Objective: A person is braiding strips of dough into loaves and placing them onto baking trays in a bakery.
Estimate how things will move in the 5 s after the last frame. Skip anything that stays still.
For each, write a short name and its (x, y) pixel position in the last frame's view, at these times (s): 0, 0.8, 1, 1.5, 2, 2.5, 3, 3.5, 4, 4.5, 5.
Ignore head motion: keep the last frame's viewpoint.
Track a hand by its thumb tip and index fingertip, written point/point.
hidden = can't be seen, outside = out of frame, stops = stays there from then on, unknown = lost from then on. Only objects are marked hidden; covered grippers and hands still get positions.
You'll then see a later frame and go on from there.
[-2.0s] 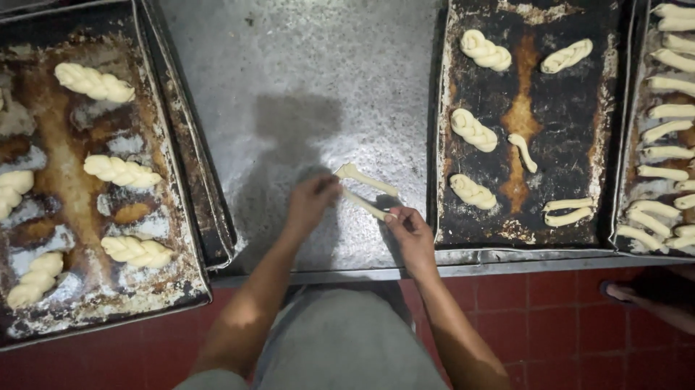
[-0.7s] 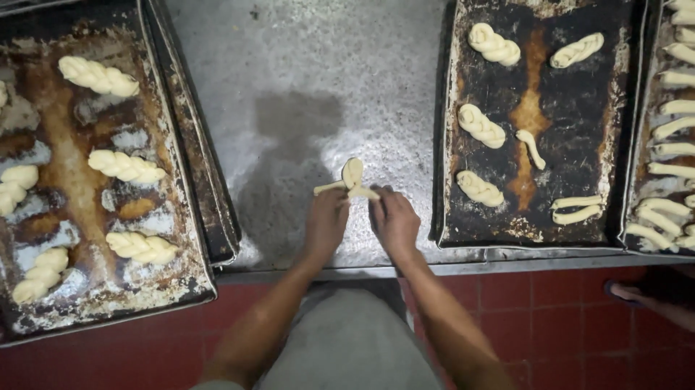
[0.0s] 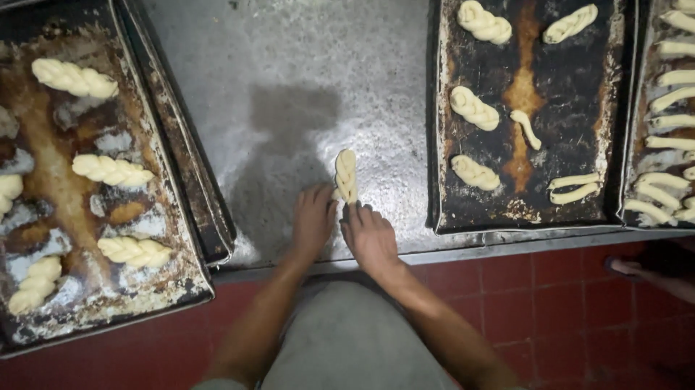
braided dough loaf: (346, 177) (349, 181) (356, 185) (474, 152) (572, 98) stops
dough strip: (527, 128) (527, 128) (527, 128) (527, 128) (527, 128) (563, 159) (654, 166) hidden hidden hidden hidden
dough strip: (574, 195) (574, 195) (574, 195) (574, 195) (574, 195) (597, 216) hidden hidden hidden hidden hidden
dough strip: (573, 180) (573, 180) (573, 180) (573, 180) (573, 180) (573, 180) (586, 184) (601, 189) (328, 175) (324, 175) (367, 174)
left hand: (337, 201)/(332, 187) (333, 167)/(331, 156) (328, 179)/(320, 160) (465, 157)/(456, 146) (527, 116)/(520, 97) (591, 120)/(573, 117) (682, 176)/(674, 166) (500, 165)/(502, 159) (299, 193)/(288, 185) (306, 203)/(308, 197) (352, 154)/(342, 147)
right hand: (345, 225)/(350, 205) (359, 206)/(368, 203) (378, 200)/(399, 174) (486, 162)/(496, 132) (634, 119)/(643, 120) (626, 214)/(635, 193) (669, 221)/(676, 222) (604, 196)/(611, 186) (384, 173)/(388, 174) (343, 178)/(335, 138) (391, 199)/(399, 184)

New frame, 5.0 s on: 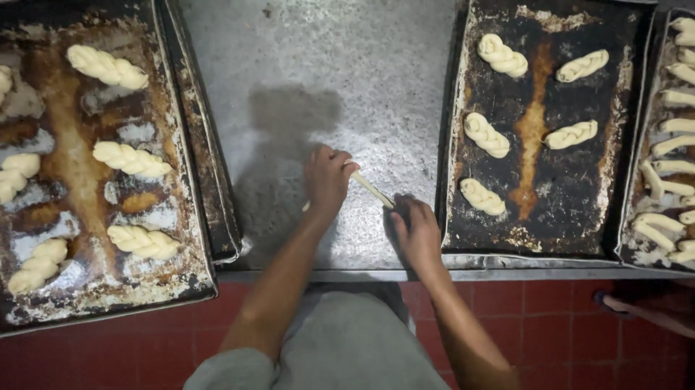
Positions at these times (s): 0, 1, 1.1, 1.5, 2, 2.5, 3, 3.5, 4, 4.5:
left hand: (356, 165)/(348, 158) (359, 153)/(338, 141) (343, 181)/(321, 163) (358, 200)/(353, 191) (358, 207)/(347, 197) (347, 215)/(340, 208) (356, 227)/(353, 213) (350, 246)/(361, 229) (355, 174)/(359, 168) (343, 197)/(343, 188)
right hand: (391, 213)/(400, 200) (391, 217)/(403, 210) (393, 216)/(404, 215) (356, 225)/(366, 212) (354, 217)/(360, 206) (366, 212)/(367, 204) (360, 220)/(365, 215) (357, 241)/(358, 235) (348, 225)/(360, 223) (368, 208)/(371, 186)

